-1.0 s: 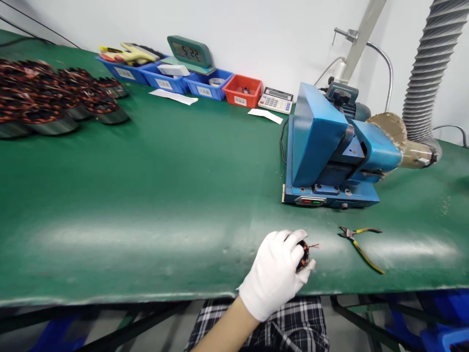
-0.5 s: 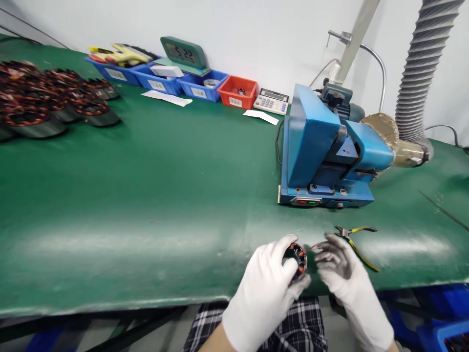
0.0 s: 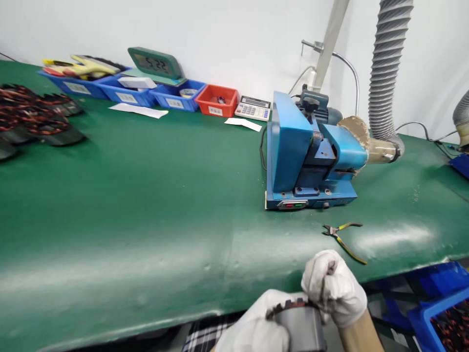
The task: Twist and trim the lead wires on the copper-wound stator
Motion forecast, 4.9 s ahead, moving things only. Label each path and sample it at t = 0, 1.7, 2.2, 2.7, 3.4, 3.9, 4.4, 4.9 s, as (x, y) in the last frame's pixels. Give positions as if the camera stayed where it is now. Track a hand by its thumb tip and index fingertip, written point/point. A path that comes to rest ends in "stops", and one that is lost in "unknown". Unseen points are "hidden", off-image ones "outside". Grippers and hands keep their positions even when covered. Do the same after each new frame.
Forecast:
copper-wound stator: (297, 326) (303, 319) (302, 306) (294, 316) (262, 278) (266, 271) (271, 262) (274, 276)
right hand: (320, 281)/(318, 292) (365, 244)/(347, 257) (310, 282)/(315, 295) (319, 284)/(315, 258) (317, 247)/(318, 247) (276, 274)/(276, 255) (328, 233)/(327, 230) (292, 273)/(292, 265)

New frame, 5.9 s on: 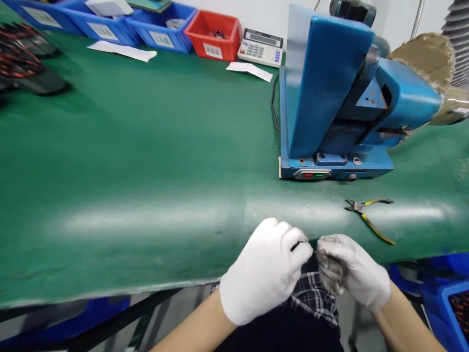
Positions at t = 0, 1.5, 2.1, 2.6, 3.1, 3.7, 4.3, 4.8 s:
copper-wound stator: (293, 250) (295, 233) (302, 231) (341, 232) (338, 224) (333, 222) stops
left hand: (296, 254)/(304, 257) (306, 228)/(304, 235) (316, 228)/(312, 230) (354, 235)/(346, 237) (342, 228)/(339, 232) (344, 223)/(337, 229) (344, 231)/(340, 234) (344, 225)/(338, 232)

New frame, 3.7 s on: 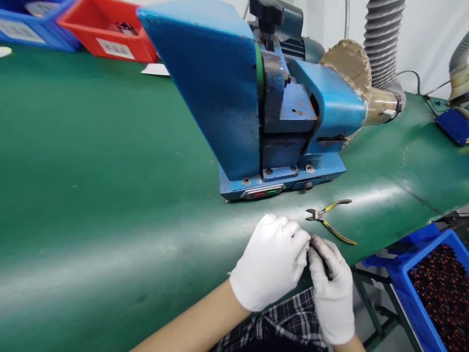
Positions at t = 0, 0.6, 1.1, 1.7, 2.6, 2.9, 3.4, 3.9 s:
left hand: (304, 245)/(299, 252) (304, 255)/(302, 258) (303, 248)/(300, 255) (301, 248)/(300, 254) (302, 255)/(296, 258) (301, 253)/(295, 257) (298, 251)/(294, 258) (293, 253)/(292, 259)
right hand: (313, 254)/(309, 241) (338, 227)/(338, 242) (318, 246)/(313, 238) (317, 252)/(315, 248) unknown

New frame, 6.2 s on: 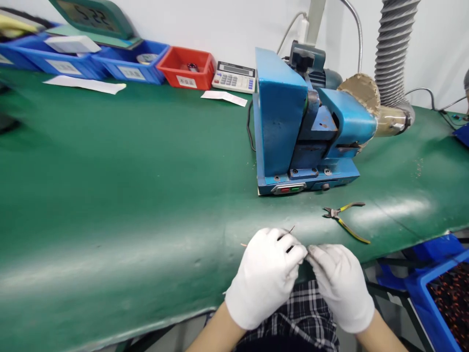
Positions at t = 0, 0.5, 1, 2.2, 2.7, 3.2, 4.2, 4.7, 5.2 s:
copper-wound stator: (288, 254) (287, 252) (289, 254) (258, 258) (260, 256) (262, 257) (267, 259) stops
left hand: (294, 258)/(300, 261) (295, 259)/(299, 262) (294, 259)/(300, 262) (263, 269)/(278, 251) (262, 273)/(274, 266) (262, 275)/(272, 276) (273, 268)/(279, 273) (274, 267)/(280, 273) (273, 271)/(278, 277)
right hand: (311, 260)/(311, 259) (313, 259)/(305, 257) (312, 260)/(311, 258) (329, 257)/(329, 271) (274, 260)/(290, 273) (293, 269)/(277, 269) (291, 270)/(289, 258) (291, 280)/(286, 270) (289, 279)/(281, 261)

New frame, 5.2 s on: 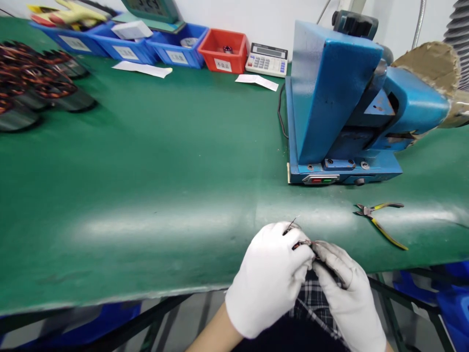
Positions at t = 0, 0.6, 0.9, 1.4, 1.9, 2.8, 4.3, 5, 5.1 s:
left hand: (304, 259)/(308, 265) (306, 265)/(313, 267) (309, 262)/(312, 268) (307, 275)/(305, 278) (309, 268)/(306, 269) (308, 259)/(309, 268) (307, 272)/(307, 280) (316, 256)/(321, 263) (316, 255)/(325, 260)
right hand: (319, 269)/(312, 251) (330, 263)/(331, 277) (326, 274)/(318, 259) (319, 272)/(315, 281) (326, 265)/(321, 253) (327, 267)/(317, 259) (330, 273)/(317, 271) (378, 215)/(386, 196) (368, 224)/(380, 205)

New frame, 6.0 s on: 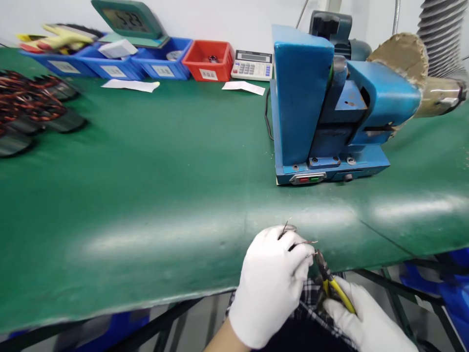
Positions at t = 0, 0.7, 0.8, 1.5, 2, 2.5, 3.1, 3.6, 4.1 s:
copper-wound stator: (292, 247) (291, 253) (290, 250) (292, 256) (290, 251) (294, 258) (295, 254) (273, 241) (283, 258)
yellow-handled wire cutters: (330, 282) (348, 287) (348, 290) (332, 288) (349, 287) (329, 285) (361, 266) (341, 274) (324, 281)
left hand: (303, 256)/(313, 258) (305, 263)/(318, 249) (304, 261)/(316, 256) (309, 264)/(318, 265) (303, 256)/(312, 245) (305, 266)/(318, 262) (312, 254)/(320, 254) (297, 278)/(298, 273) (291, 268)/(301, 268)
right hand: (328, 303)/(323, 277) (340, 298)/(334, 291) (335, 300)/(328, 292) (329, 302)/(326, 283) (338, 297)/(329, 293) (323, 301)/(317, 278) (351, 274)/(341, 271) unknown

